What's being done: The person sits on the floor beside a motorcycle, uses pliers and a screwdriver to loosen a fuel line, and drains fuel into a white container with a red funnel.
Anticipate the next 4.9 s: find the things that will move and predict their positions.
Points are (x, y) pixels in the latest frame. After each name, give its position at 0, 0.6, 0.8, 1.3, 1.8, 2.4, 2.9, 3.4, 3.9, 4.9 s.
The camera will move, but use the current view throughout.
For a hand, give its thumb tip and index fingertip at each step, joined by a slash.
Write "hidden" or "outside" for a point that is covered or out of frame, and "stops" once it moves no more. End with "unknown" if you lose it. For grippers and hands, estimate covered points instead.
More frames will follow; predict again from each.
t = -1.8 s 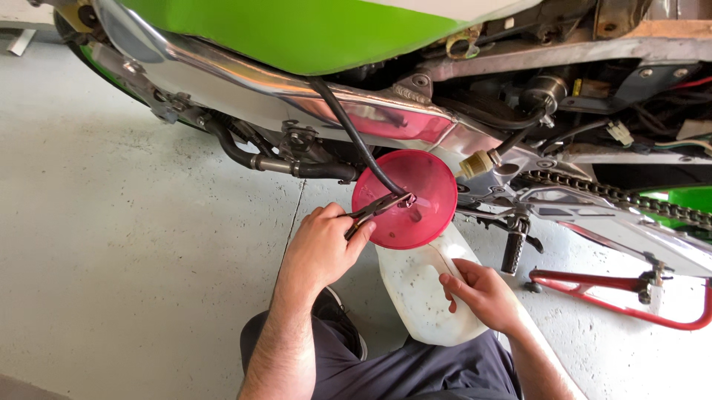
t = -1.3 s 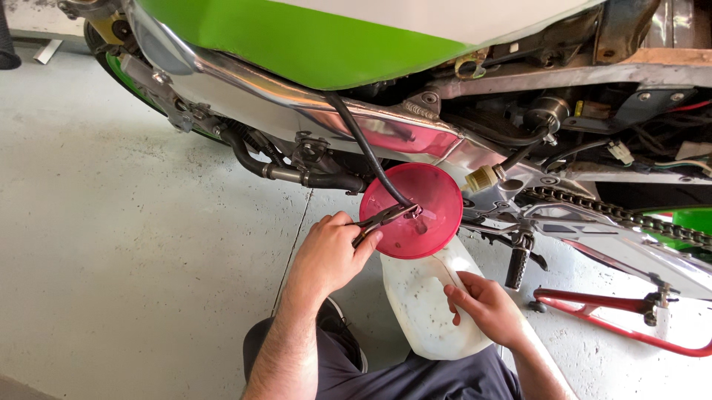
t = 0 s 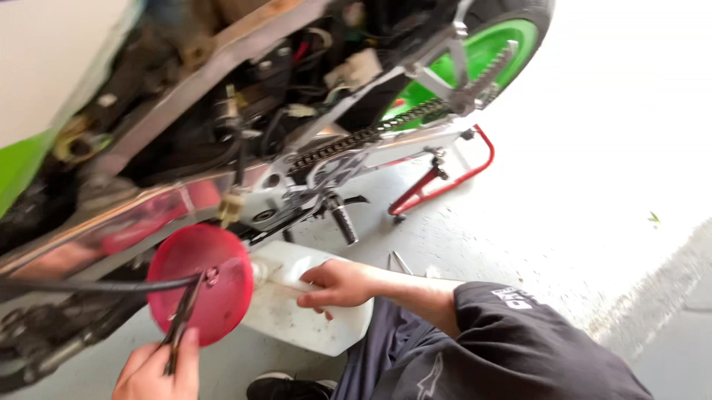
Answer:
metal pliers: (182, 314) (185, 307) (184, 308) (188, 310) (190, 304) stops
white plastic jug: (303, 302) (301, 301) (303, 301) (299, 306) (306, 317) stops
left hand: (190, 334)/(184, 343) (190, 337)/(183, 345) (190, 337)/(183, 345) (200, 330)/(193, 344) (197, 325)/(197, 353) (198, 323)/(197, 348) stops

